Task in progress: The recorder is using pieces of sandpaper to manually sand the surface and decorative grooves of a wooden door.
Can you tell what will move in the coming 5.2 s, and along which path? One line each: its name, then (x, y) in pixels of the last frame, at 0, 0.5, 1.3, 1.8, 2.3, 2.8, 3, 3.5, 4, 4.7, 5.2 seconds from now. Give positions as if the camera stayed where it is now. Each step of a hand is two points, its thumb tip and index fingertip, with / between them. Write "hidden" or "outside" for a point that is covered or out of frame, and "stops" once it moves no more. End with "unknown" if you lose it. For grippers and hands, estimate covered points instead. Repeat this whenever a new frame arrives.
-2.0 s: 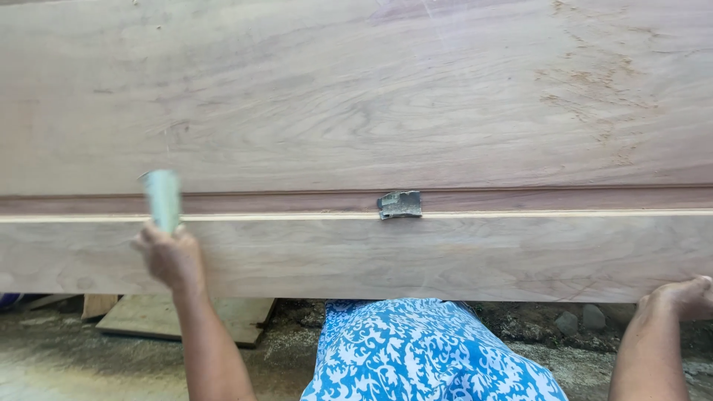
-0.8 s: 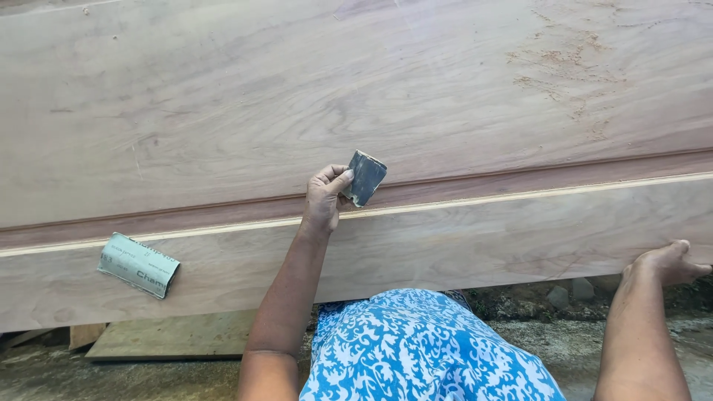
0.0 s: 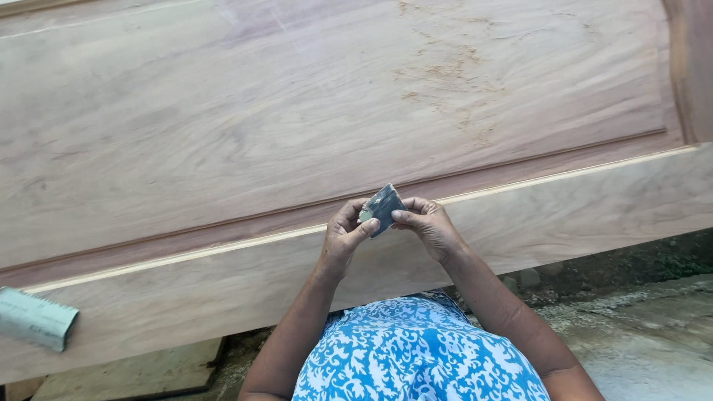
small dark folded sandpaper: (381, 209) (443, 170) (470, 135) (443, 121) (448, 94) (556, 67) (599, 69) (366, 82) (530, 26) (488, 6) outside
left hand: (375, 221)/(378, 207) (418, 184)/(417, 166) (430, 166)/(438, 147) (423, 148)/(416, 132) (409, 125)/(420, 103) (514, 98)/(515, 84) (555, 92)/(562, 79) (348, 97)/(345, 82) (495, 57)/(499, 45) (456, 52)/(454, 43) (326, 4)/(315, 16)
right hand: (395, 215)/(392, 210) (495, 187)/(496, 174) (620, 166)/(648, 157) (619, 168)/(646, 162) (622, 167)/(649, 156) (623, 163)/(640, 155) (621, 164)/(639, 153) (615, 165)/(637, 152) (623, 167)/(637, 154) (615, 169)/(630, 161) (619, 170)/(631, 166)

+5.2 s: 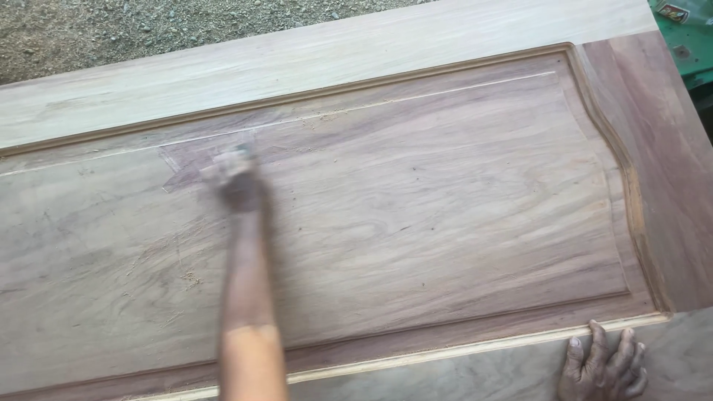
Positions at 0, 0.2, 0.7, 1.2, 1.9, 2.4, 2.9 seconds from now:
small dark folded sandpaper: (237, 156) (219, 156) (403, 114) (289, 138) (179, 217) (407, 207) (221, 248)
left hand: (258, 154)/(250, 162) (244, 148)/(248, 157) (401, 126)/(396, 124) (294, 137)/(294, 145) (203, 215)/(196, 204) (404, 211)/(402, 203) (232, 254)/(226, 248)

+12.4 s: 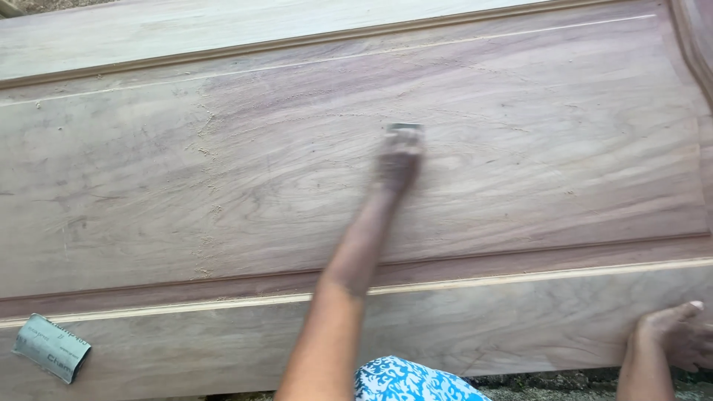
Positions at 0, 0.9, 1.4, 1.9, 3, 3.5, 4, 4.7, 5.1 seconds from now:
light green sandpaper sheet: (51, 348) (51, 348) (51, 348) (51, 348) (51, 348) (51, 348) (51, 348) (51, 348) (75, 374)
small dark folded sandpaper: (404, 133) (378, 217) (449, 253) (406, 265) (565, 245) (460, 221) (543, 265) (419, 295) (446, 286)
left hand: (404, 137)/(406, 135) (388, 228)/(387, 220) (458, 258)/(456, 256) (420, 268)/(412, 265) (574, 258)/(579, 244) (477, 230)/(472, 222) (542, 273)/(551, 266) (200, 365)/(205, 355) (121, 366)/(72, 383)

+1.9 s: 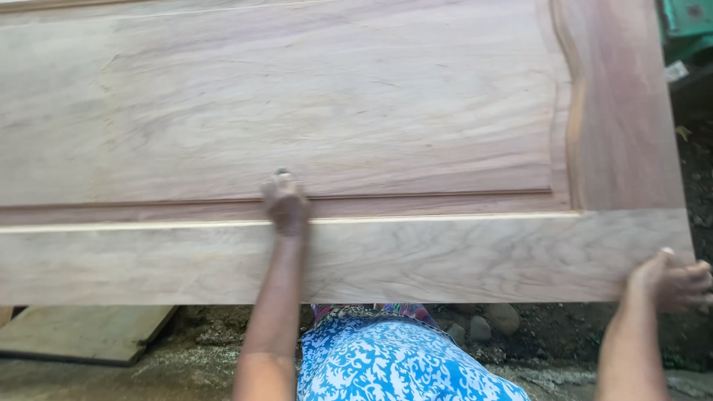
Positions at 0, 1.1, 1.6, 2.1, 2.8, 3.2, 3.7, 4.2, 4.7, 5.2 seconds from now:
light green sandpaper sheet: outside outside outside outside outside outside outside (211, 179) (335, 159) (374, 105)
small dark folded sandpaper: (283, 178) (432, 177) (339, 145) (394, 183) (285, 201) (314, 200) (294, 199) (262, 208) (419, 223) (524, 227)
left hand: (296, 183)/(289, 180) (439, 190)/(444, 177) (355, 156)/(352, 148) (393, 190)/(401, 185) (72, 234)/(81, 229) (26, 250)/outside outside (169, 181)/(171, 176) (292, 146)/(293, 138) (337, 78)/(331, 78)
right hand: (670, 254)/(712, 265) (673, 247)/(708, 257) (688, 254)/outside (545, 209)/(567, 192) (290, 209)/(296, 205) (315, 203)/(324, 202) (296, 203)/(301, 199) (271, 207)/(275, 192) (426, 227)/(426, 222) (533, 233)/(535, 227)

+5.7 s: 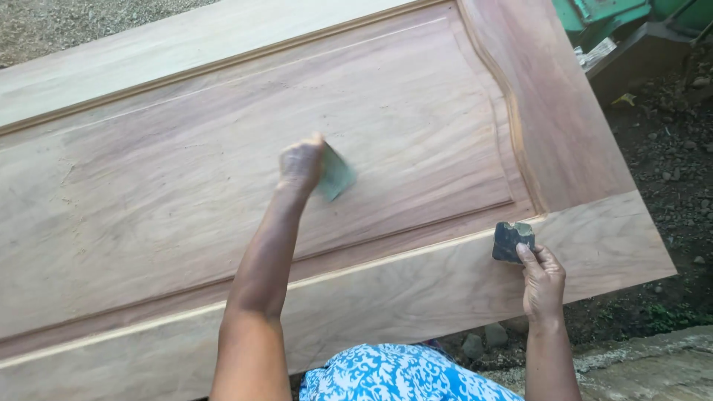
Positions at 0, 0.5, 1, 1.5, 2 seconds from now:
light green sandpaper sheet: (333, 173) (400, 117) (373, 71) (57, 278) (101, 360)
small dark folded sandpaper: (514, 242) (532, 239) (539, 233) (535, 227) (447, 197)
left hand: (318, 148)/(319, 147) (396, 114)/(387, 112) (355, 94)/(347, 93) (77, 283)/(84, 284) (155, 350)/(137, 359)
right hand: (523, 248)/(522, 243) (536, 242)/(535, 244) (541, 241)/(543, 249) (537, 229)/(540, 226) (451, 202)/(452, 190)

